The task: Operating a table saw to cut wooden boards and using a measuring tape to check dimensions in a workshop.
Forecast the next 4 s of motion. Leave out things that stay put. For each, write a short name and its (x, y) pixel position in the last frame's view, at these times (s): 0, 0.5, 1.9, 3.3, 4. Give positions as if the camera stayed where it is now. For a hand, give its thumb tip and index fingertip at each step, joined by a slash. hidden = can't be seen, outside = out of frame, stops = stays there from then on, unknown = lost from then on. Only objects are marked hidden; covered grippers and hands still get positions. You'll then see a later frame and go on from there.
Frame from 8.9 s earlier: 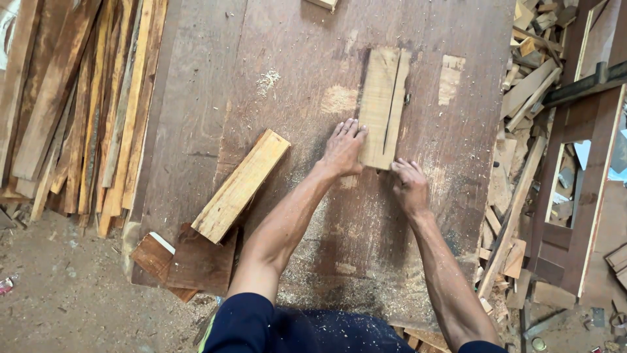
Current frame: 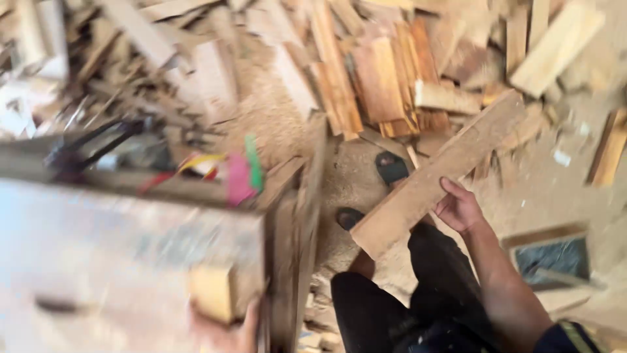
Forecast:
long thin brown plank: (438, 174) (291, 235) (190, 332) (190, 332) (245, 286)
right hand: (447, 179)/(433, 172) (277, 297)/(278, 278) outside outside outside

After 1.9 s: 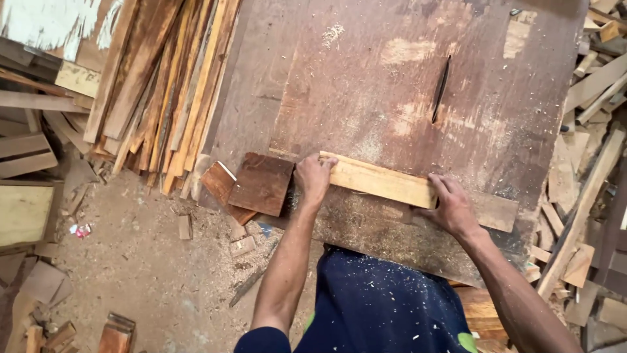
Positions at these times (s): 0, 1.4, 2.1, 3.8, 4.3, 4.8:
tan wooden board: (466, 352) (466, 352) (466, 352) (466, 352) outside outside
yellow wooden block: (378, 180) (385, 232) (388, 235) hidden hidden hidden
long thin brown plank: (411, 192) (411, 192) (468, 261) hidden hidden hidden
left hand: (335, 161)/(322, 164) (342, 203)/(334, 165) (418, 248)/(417, 287) unknown
right hand: (415, 212)/(429, 174) (421, 266)/(434, 227) (435, 297)/(437, 281) outside (442, 345)/(466, 352) outside

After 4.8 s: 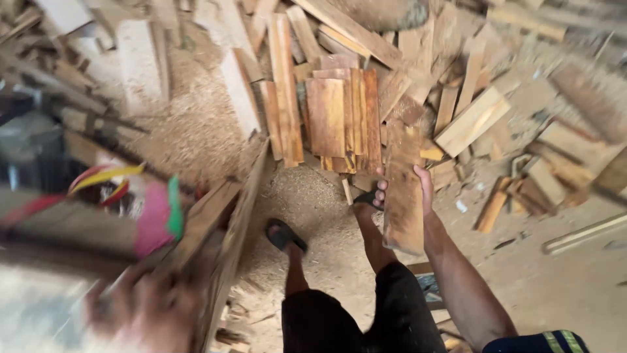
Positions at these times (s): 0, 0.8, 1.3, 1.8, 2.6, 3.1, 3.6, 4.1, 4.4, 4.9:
tan wooden board: (404, 186) outside outside outside outside outside outside (324, 246) (337, 197) (337, 197)
left hand: (167, 312)/(161, 288) outside outside outside outside outside outside outside outside outside
right hand: (417, 168)/(378, 173) outside outside outside outside outside outside (317, 288)/(327, 259) (290, 281)/(311, 242) outside

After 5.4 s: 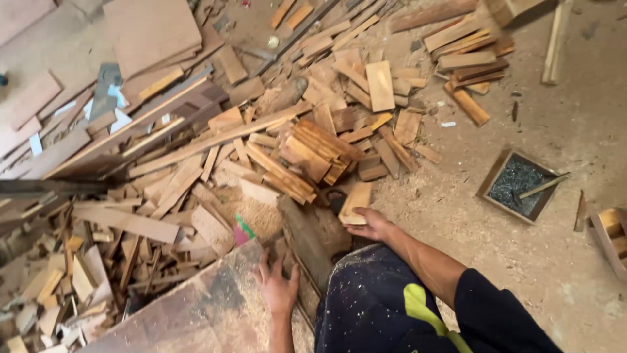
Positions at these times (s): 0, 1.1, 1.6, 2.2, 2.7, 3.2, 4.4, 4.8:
left hand: (298, 267)/(284, 255) (325, 310)/(327, 300) outside/(321, 349) outside outside outside outside outside
right hand: (355, 207)/(351, 210) (403, 229)/(401, 225) unknown

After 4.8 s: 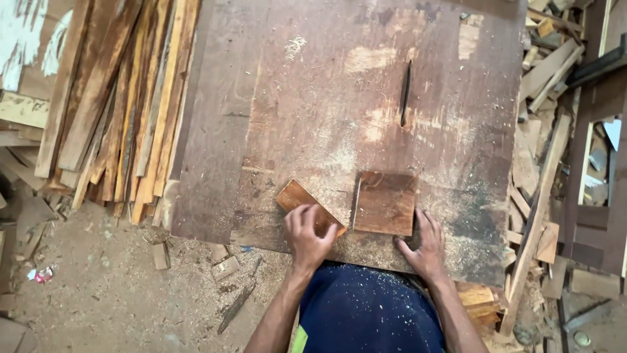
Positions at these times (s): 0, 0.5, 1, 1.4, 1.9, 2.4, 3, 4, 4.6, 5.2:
square dark brown wood piece: (385, 203) (385, 203) (386, 202) (384, 201) (384, 201) (384, 201) (384, 201) (384, 201) (389, 205) (391, 191)
yellow tape measure: hidden hidden hidden hidden (266, 244) (256, 256) (400, 261) (474, 200) (473, 199) (475, 185)
left hand: (333, 225)/(310, 206) (369, 241)/(365, 202) (365, 232)/(365, 200) (338, 221)/(321, 200) (278, 239)/(262, 239) (257, 270)/(256, 265) (374, 240)/(373, 228) (366, 168)/(363, 165) (385, 192)/(372, 162) (377, 219)/(373, 154)
right hand: (397, 243)/(420, 209) (397, 241)/(420, 208) (396, 242)/(419, 208) (397, 242)/(419, 208) (406, 244)/(425, 207) (418, 238)/(432, 212) (378, 257)/(376, 243) (444, 181)/(456, 179) (443, 182)/(455, 183) (447, 166)/(455, 167)

